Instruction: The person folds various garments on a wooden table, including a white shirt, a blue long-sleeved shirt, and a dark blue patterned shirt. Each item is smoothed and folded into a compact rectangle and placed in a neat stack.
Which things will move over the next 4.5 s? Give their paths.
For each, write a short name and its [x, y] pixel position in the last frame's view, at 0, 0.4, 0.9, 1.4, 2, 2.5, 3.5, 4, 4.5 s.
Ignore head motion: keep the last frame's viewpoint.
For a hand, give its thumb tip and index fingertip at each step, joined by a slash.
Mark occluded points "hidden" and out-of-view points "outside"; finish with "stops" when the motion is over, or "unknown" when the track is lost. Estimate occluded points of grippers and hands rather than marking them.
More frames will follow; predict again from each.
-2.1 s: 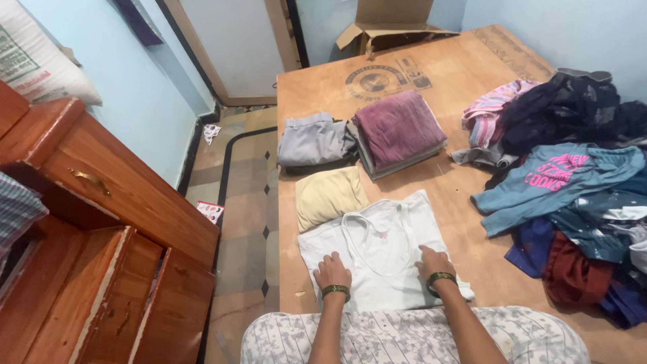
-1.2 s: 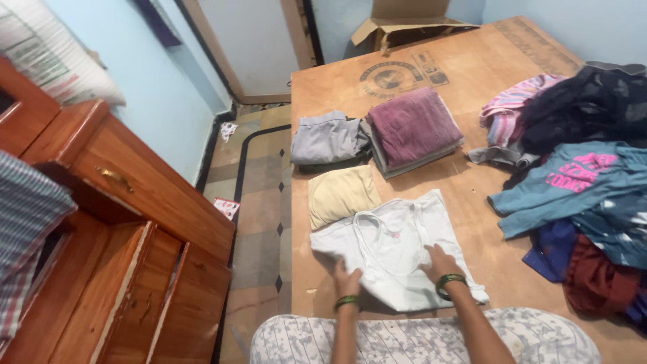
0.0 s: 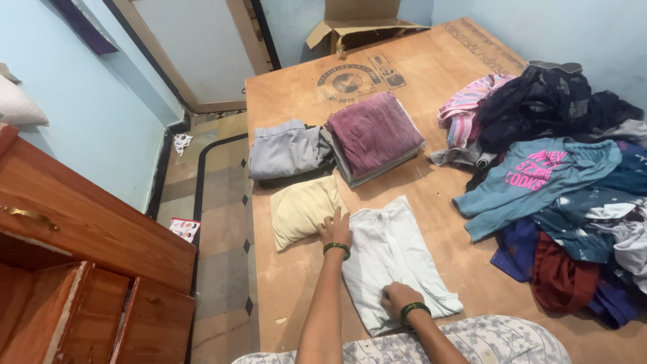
white shirt: [394, 263] [394, 262] [394, 262] [390, 263] [405, 269] [371, 270] [379, 272] [368, 259] [374, 277]
left hand: [347, 232]/[346, 218] [358, 224]/[346, 219] [348, 231]/[350, 210] [374, 318]/[361, 292] [356, 283]/[362, 270] [319, 304]/[323, 294] [331, 274]/[322, 278] [304, 262]/[301, 246] [335, 289]/[330, 272]
right hand: [383, 300]/[386, 302] [380, 301]/[386, 300] [380, 299]/[386, 299] [383, 304]/[392, 301] [419, 311]/[418, 312] [408, 294]/[407, 296] [423, 268]/[436, 270] [436, 261]/[421, 234] [416, 279]/[419, 260]

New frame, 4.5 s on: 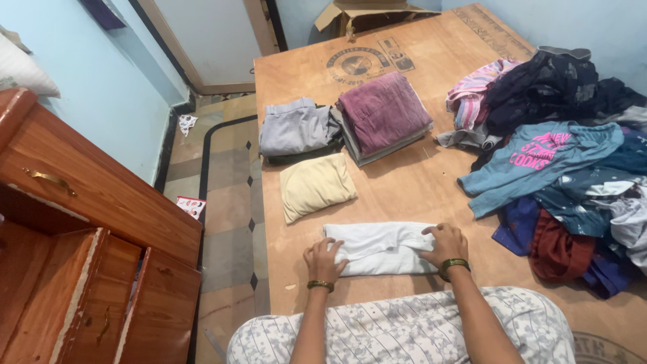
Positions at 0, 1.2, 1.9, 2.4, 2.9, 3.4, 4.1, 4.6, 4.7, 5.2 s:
white shirt: [382, 249] [381, 250] [348, 252] [344, 253] [382, 227] [381, 183] [385, 173] stops
blue long-sleeved shirt with pink lettering: [537, 159] [537, 159] [537, 159] [537, 159] [537, 159] [537, 159] [537, 159] [537, 159] [537, 159] [509, 165]
left hand: [344, 260]/[341, 243] [408, 287]/[393, 246] [343, 250]/[335, 252] [329, 257]/[307, 260] [377, 243]/[356, 237] [377, 198]/[378, 181] [399, 204]/[375, 181] [424, 260]/[405, 234] [427, 270]/[407, 242] [422, 280]/[403, 249]
right hand: [423, 252]/[426, 234] [424, 246]/[429, 250] [384, 246]/[381, 242] [370, 264]/[377, 254] [401, 250]/[397, 251] [409, 229]/[405, 212] [404, 225]/[406, 207] [458, 203]/[481, 194] [475, 202]/[498, 197] [436, 214]/[438, 208]

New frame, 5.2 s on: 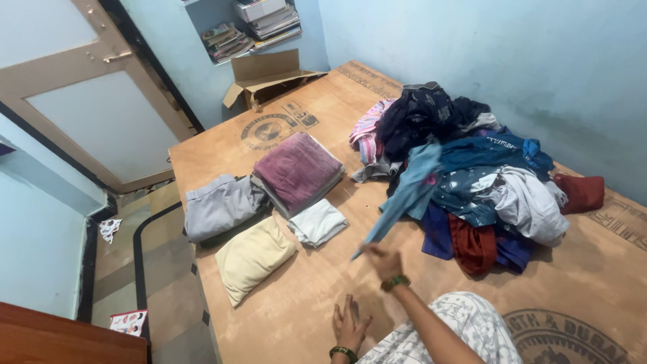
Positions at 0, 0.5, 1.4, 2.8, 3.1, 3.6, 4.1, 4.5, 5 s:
blue long-sleeved shirt with pink lettering: [409, 189] [368, 227] [339, 267] [348, 299] [343, 297] [348, 302] [339, 282] [341, 288] [342, 299]
left hand: [373, 318]/[349, 294] [325, 318]/[319, 309] [265, 338]/[274, 344] outside/[333, 344] outside/[331, 338] [331, 363]/[334, 348] [298, 316]/[297, 314] [313, 327]/[308, 330] [268, 348]/outside
right hand: [363, 252]/[363, 246] [333, 354]/[327, 351] [361, 292]/[358, 282] [394, 312]/[386, 287] [376, 313]/[368, 295] [396, 300]/[396, 297] [373, 264]/[377, 259] [375, 282]/[383, 274] [379, 254]/[384, 244]

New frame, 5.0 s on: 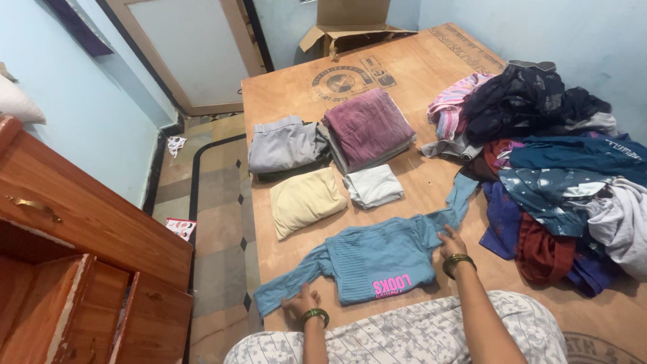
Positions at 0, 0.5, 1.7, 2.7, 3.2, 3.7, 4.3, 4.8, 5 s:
left hand: [304, 280]/[287, 292] [279, 286]/[259, 296] [418, 277]/[421, 261] [381, 265]/[364, 244] [377, 259]/[361, 238] [387, 277]/[382, 258] [343, 265]/[341, 254] [327, 267]/[319, 264] [310, 272]/[305, 265]
right hand: [434, 227]/[441, 218] [452, 216]/[451, 212] [479, 213]/[479, 211] [434, 241]/[441, 236] [374, 269]/[373, 247] [469, 233]/[465, 239] [387, 284]/[374, 266] [371, 286]/[369, 256] [366, 278]/[371, 243]

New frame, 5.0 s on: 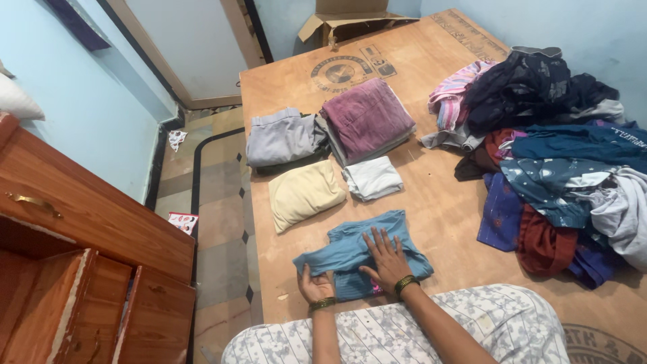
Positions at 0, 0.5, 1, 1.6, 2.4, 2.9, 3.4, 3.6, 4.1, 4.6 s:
blue long-sleeved shirt with pink lettering: [372, 255] [378, 251] [379, 251] [374, 253] [350, 249] [348, 252] [351, 252] [355, 250] [366, 253] [353, 256]
left hand: [307, 263]/[301, 256] [332, 248]/[329, 239] [380, 269]/[373, 243] [364, 266]/[359, 240] [335, 246]/[339, 242] [338, 261]/[328, 256] [347, 263]/[347, 260] [348, 264]/[330, 264] [354, 265]/[336, 244] [336, 261]/[314, 248]
right hand: [361, 268]/[366, 234] [366, 255]/[371, 236] [382, 251]/[387, 234] [393, 247]/[400, 228] [347, 282]/[339, 261] [359, 266]/[356, 244] [368, 251]/[370, 231] [368, 258]/[372, 234] [349, 291]/[349, 257] [369, 249]/[369, 239]

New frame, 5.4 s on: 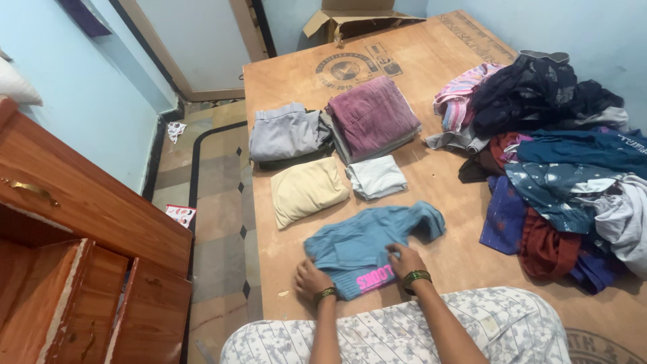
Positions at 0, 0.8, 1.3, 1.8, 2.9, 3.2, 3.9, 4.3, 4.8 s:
blue long-sleeved shirt with pink lettering: [364, 248] [356, 254] [366, 257] [361, 251] [371, 258] [372, 262] [370, 256] [356, 253] [351, 259]
left hand: [315, 267]/[313, 257] [307, 268]/[270, 283] [356, 287]/[360, 278] [389, 310]/[400, 280] [300, 280]/[287, 276] [291, 280]/[289, 276] [324, 252]/[324, 234] [314, 256]/[297, 249] [308, 243]/[299, 234]
right hand: [392, 257]/[389, 247] [391, 248]/[382, 239] [411, 263]/[406, 251] [411, 249]/[410, 217] [393, 311]/[385, 302] [383, 317]/[388, 306] [405, 284]/[426, 257] [394, 271]/[417, 255] [402, 254]/[399, 253]

